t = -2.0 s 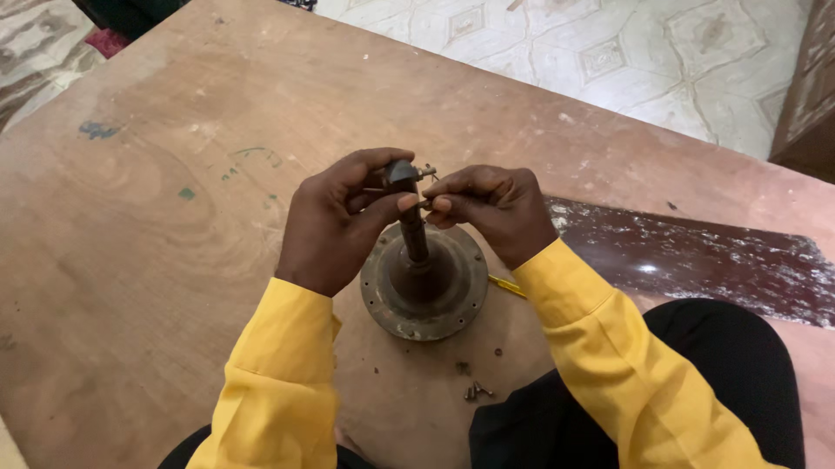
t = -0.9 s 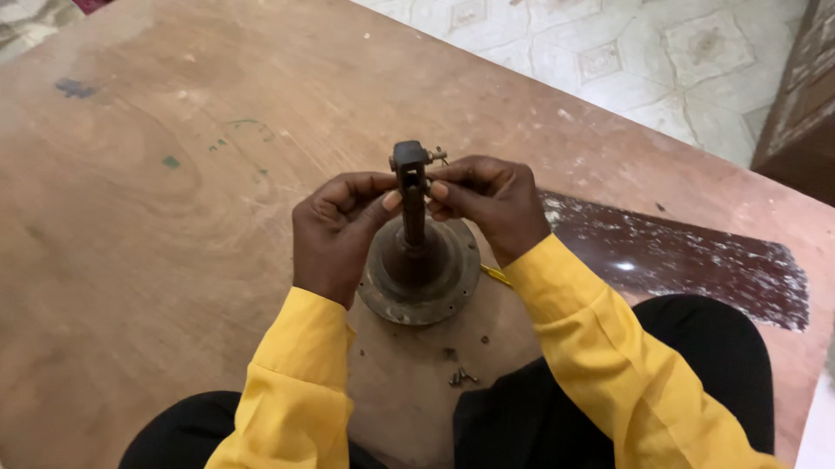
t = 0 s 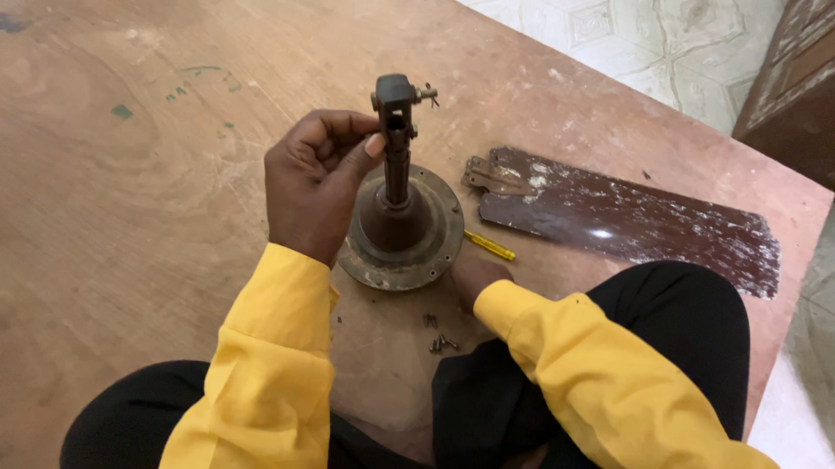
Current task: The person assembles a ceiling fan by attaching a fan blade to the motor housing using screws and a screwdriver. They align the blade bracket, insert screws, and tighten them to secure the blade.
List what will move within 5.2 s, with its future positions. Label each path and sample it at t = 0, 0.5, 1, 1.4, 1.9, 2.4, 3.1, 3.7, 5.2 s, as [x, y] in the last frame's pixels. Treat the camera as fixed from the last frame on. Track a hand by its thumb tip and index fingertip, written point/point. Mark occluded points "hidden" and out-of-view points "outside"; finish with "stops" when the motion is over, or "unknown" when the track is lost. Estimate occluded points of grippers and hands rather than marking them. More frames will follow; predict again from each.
ceiling fan motor housing with downrod: [398, 211] [380, 219] [361, 204] [361, 204] [361, 204] [381, 212] [384, 214] [388, 216] [391, 212]
long metal bolt: [410, 130] [407, 143] [393, 138] [393, 138] [400, 144] [408, 147] stops
small metal nut: hidden hidden [406, 225] [406, 236] [367, 141] [385, 141] stops
left hand: [378, 140]/[374, 124] [375, 152]/[365, 127] [399, 225]/[407, 208] [397, 234]/[404, 230] [364, 142]/[364, 131] [380, 139]/[382, 131] [380, 144]/[372, 125] [373, 141]/[376, 141] [389, 158]/[370, 117]
right hand: [464, 306]/[461, 280] [466, 305]/[464, 299] [417, 243]/[416, 215] [412, 249]/[412, 203] [437, 151]/[434, 122] [437, 146]/[436, 130] [433, 147]/[429, 135] stops

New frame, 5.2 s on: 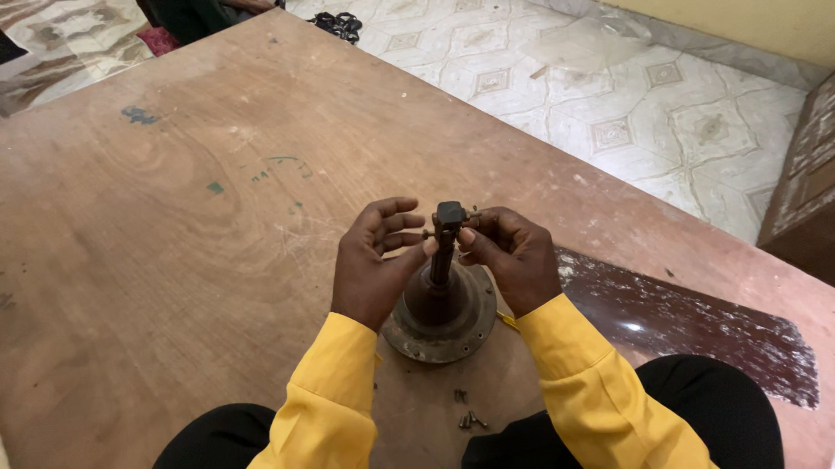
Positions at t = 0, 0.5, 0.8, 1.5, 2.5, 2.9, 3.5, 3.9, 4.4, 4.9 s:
left hand: [429, 242]/[415, 208] [424, 229]/[426, 225] [422, 232]/[416, 212] [425, 240]/[421, 212] [426, 226]/[426, 221] [424, 233]/[420, 214] [430, 234]/[431, 226] stops

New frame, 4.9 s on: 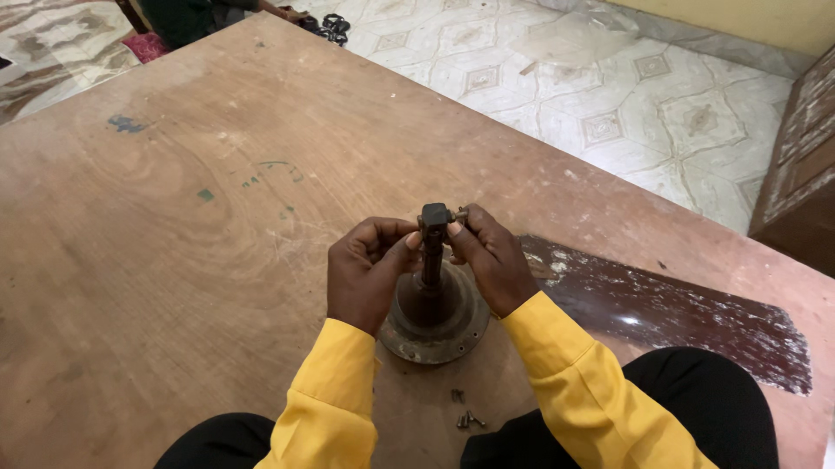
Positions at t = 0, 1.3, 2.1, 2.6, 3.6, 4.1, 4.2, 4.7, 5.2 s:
ceiling fan motor housing with downrod: [431, 293] [436, 292] [440, 287] [442, 282] [439, 286] [446, 279] [443, 279] [433, 276] [435, 269]
worn brown fan blade: [659, 309] [659, 309] [659, 309] [659, 309] [659, 309] [659, 309] [659, 309] [659, 309] [664, 289]
yellow screwdriver: [499, 314] [499, 314] [499, 314] [506, 315] [508, 345] [509, 357] [507, 357] [530, 357] [530, 357]
left hand: [414, 234]/[416, 227] [413, 232]/[412, 225] [445, 249]/[425, 195] [440, 251]/[436, 235] [450, 236]/[409, 224] [444, 216]/[428, 174] [442, 214]/[435, 176] [422, 204]/[404, 185] [419, 193]/[396, 180]
right hand: [454, 224]/[448, 234] [449, 220]/[447, 231] [516, 323]/[510, 295] [523, 328]/[519, 321] [531, 360]/[523, 349] [531, 370]/[524, 356] [531, 367]/[524, 354] [520, 323]/[511, 303] [551, 301]/[533, 236]

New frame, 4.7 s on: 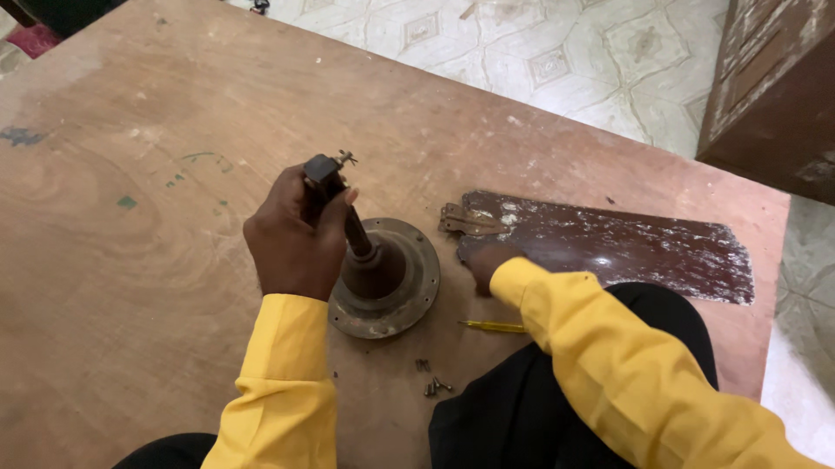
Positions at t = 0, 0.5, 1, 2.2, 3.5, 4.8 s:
worn brown fan blade: [604, 244] [609, 239] [606, 236] [599, 267] stops
left hand: [349, 191]/[326, 172] [343, 179]/[315, 168] [345, 178]/[318, 167] [352, 182]/[323, 170] [365, 183]/[335, 166] [363, 187]/[336, 172]
right hand: [483, 292]/[473, 273] [512, 265]/[487, 202] [519, 273]/[488, 196] [516, 305]/[459, 233] [512, 311]/[458, 234] [510, 310]/[456, 233]

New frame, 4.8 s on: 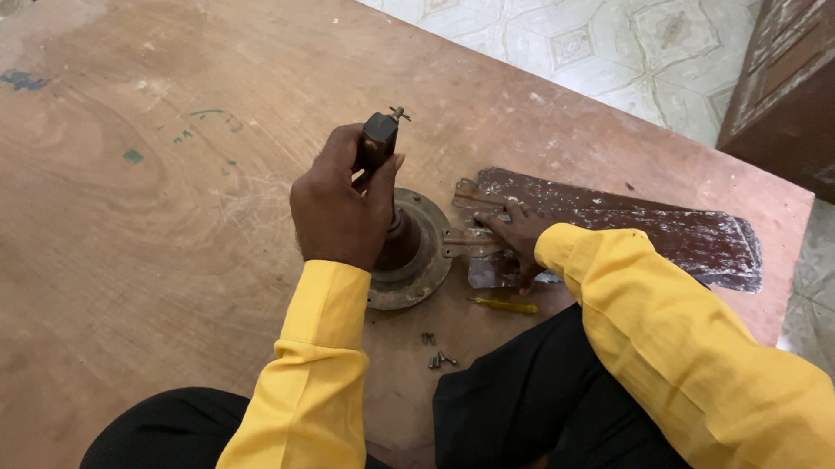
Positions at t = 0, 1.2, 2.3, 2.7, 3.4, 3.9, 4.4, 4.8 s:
worn brown fan blade: [639, 255] [590, 241] stops
short metal screw: [428, 339] [427, 337] [445, 248] [471, 222] [482, 216] [470, 220] [457, 226] [444, 231]
right hand: [524, 295]/[474, 214] [441, 339]/[435, 330] [450, 242]/[448, 233] [473, 217]/[471, 209] [521, 190]/[523, 180] [478, 218]/[480, 205] [479, 212]/[476, 202] [449, 230]/[445, 220]

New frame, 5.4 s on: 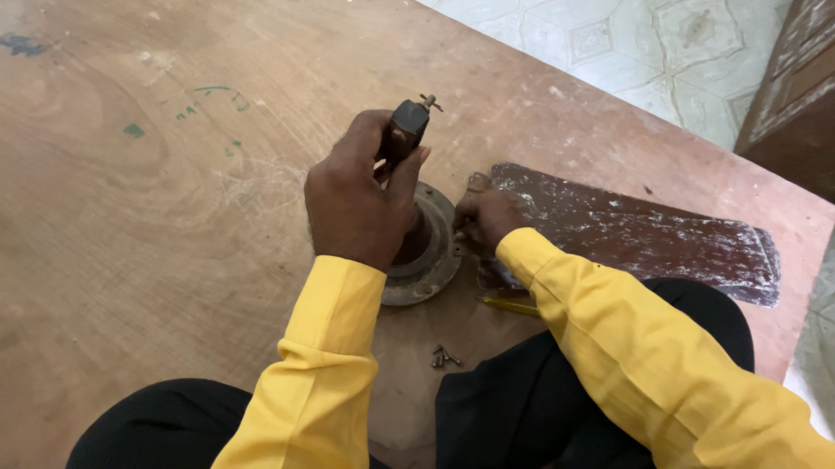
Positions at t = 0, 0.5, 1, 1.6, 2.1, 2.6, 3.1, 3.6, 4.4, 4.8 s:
worn brown fan blade: [626, 254] [626, 254] [626, 254] [626, 254] [626, 254] [626, 254] [632, 267] [648, 280] [638, 264] [638, 264]
left hand: [425, 145]/[398, 123] [426, 145]/[399, 123] [426, 147]/[399, 124] [425, 149]/[398, 126] [424, 146]/[397, 124] [420, 145]/[395, 121] [419, 138]/[387, 116] [392, 127]/[358, 115] [396, 131]/[362, 116] [394, 134]/[360, 119]
right hand: [467, 228]/[460, 226] [465, 225]/[457, 219] [458, 219]/[460, 215] [443, 221]/[465, 227] [466, 213]/[473, 206] [485, 211]/[484, 200] [484, 278]/[453, 214] [475, 274]/[460, 216] [466, 300]/[458, 260] [458, 309]/[460, 309]

